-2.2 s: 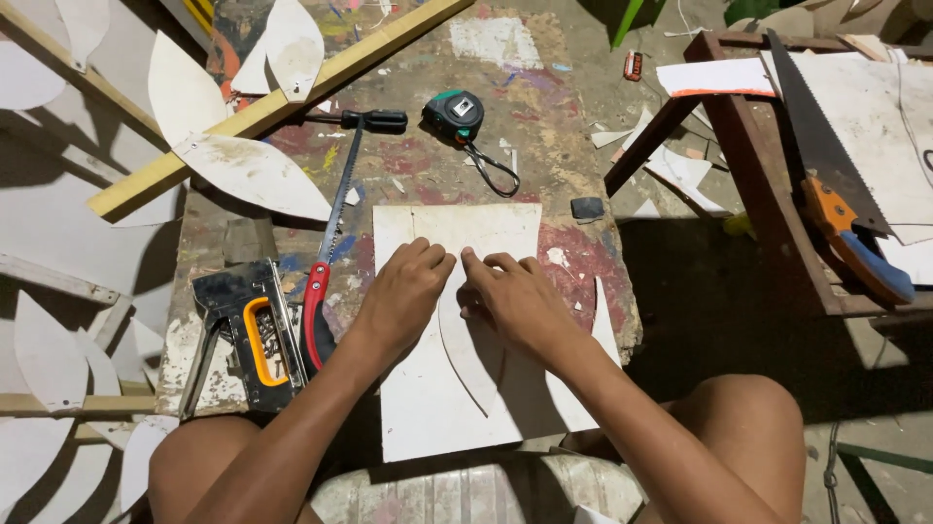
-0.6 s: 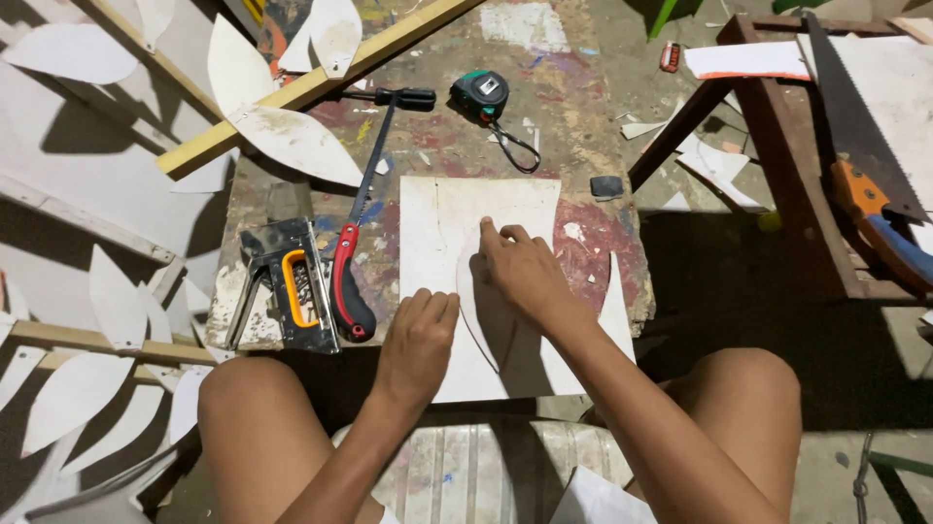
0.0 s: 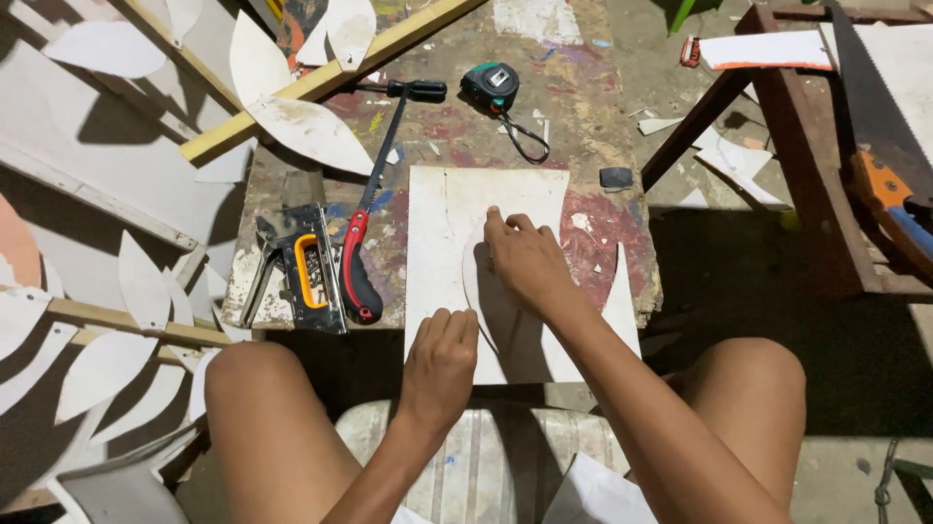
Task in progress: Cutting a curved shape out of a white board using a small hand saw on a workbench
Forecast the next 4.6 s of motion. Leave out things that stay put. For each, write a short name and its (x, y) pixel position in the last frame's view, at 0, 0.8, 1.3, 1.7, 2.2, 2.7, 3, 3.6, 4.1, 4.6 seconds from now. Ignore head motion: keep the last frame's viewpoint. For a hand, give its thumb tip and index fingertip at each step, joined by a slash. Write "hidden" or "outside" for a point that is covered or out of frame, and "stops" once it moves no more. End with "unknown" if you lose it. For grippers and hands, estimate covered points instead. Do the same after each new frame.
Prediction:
white leaf-shaped template: (491, 288) (491, 288) (491, 286) (489, 285) (489, 280) (490, 279) (489, 283) (488, 285) (489, 287) (542, 246)
left hand: (467, 329)/(471, 324) (470, 374)/(491, 378) (497, 401)/(512, 388) (433, 260)/(444, 250) (479, 190)/(487, 196) (478, 200)/(484, 206) (461, 230)/(470, 233) (464, 318)/(468, 317) (523, 440)/(533, 442) (461, 431)/(483, 428)
right hand: (501, 246)/(494, 218) (477, 310)/(490, 213) (477, 312)/(490, 209) (485, 309)/(489, 214) (474, 310)/(490, 210) (472, 310)/(491, 208) (474, 312)/(491, 210) (476, 308)/(490, 210) (472, 316)/(490, 208) (566, 295)/(583, 252)

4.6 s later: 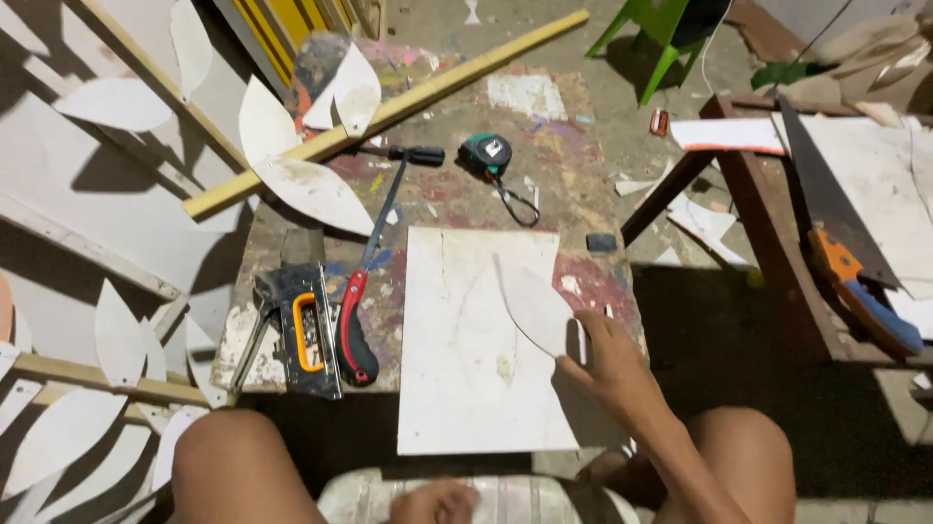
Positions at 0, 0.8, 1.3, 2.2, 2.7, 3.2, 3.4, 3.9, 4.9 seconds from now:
white board: (484, 342) (484, 342) (484, 342) (489, 337) (485, 346) (487, 347) (481, 395) (485, 416) (624, 372)
white leaf-shaped template: (539, 313) (534, 202) stops
small red-handled hand saw: (359, 275) (360, 277) (375, 283) (611, 382) (597, 409) (608, 447) (620, 446) (588, 440) (708, 408)
left hand: (454, 500)/(477, 497) (364, 320)/(368, 284) (371, 316)/(365, 277) (463, 372)/(431, 325) (418, 435)/(438, 384) (467, 414)/(410, 380) (458, 493)/(384, 413) (435, 462)/(399, 461) (600, 302)/(616, 272)
right hand: (561, 359)/(576, 317) (604, 330)/(598, 323) (575, 349)/(572, 344) (622, 457)/(628, 420) (628, 493)/(628, 431) (619, 503)/(623, 462) (635, 515)/(643, 456) (609, 498)/(604, 439) (726, 460)/(723, 414)

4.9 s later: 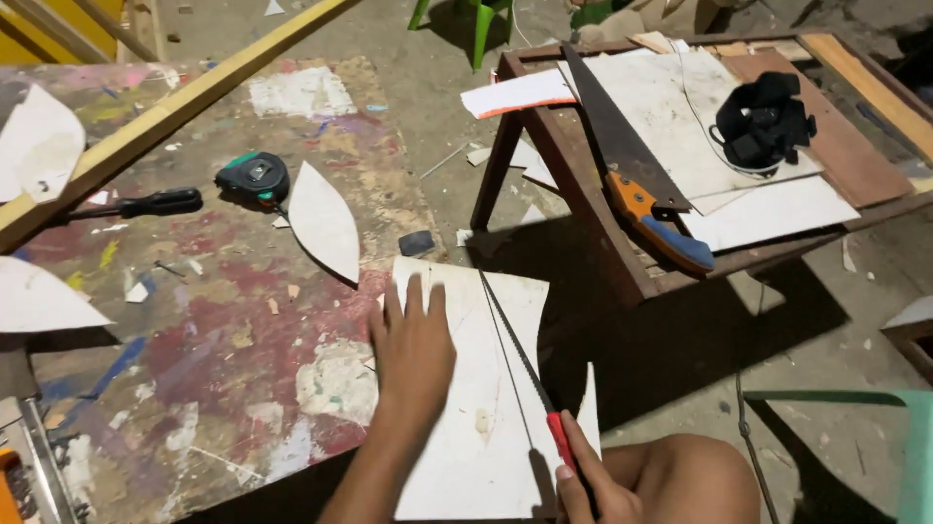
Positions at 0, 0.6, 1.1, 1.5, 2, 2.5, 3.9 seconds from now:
small red-handled hand saw: (551, 410) (555, 406) (553, 394) (502, 312) (532, 354) (532, 357) (545, 345)
left hand: (423, 327)/(435, 286) (461, 305)/(464, 269) stops
right hand: (574, 466)/(564, 413) (579, 463)/(570, 406) (591, 446)/(562, 405) (511, 340)/(505, 304) (546, 397)/(543, 350) (548, 402)/(544, 354) (551, 368)/(546, 332)

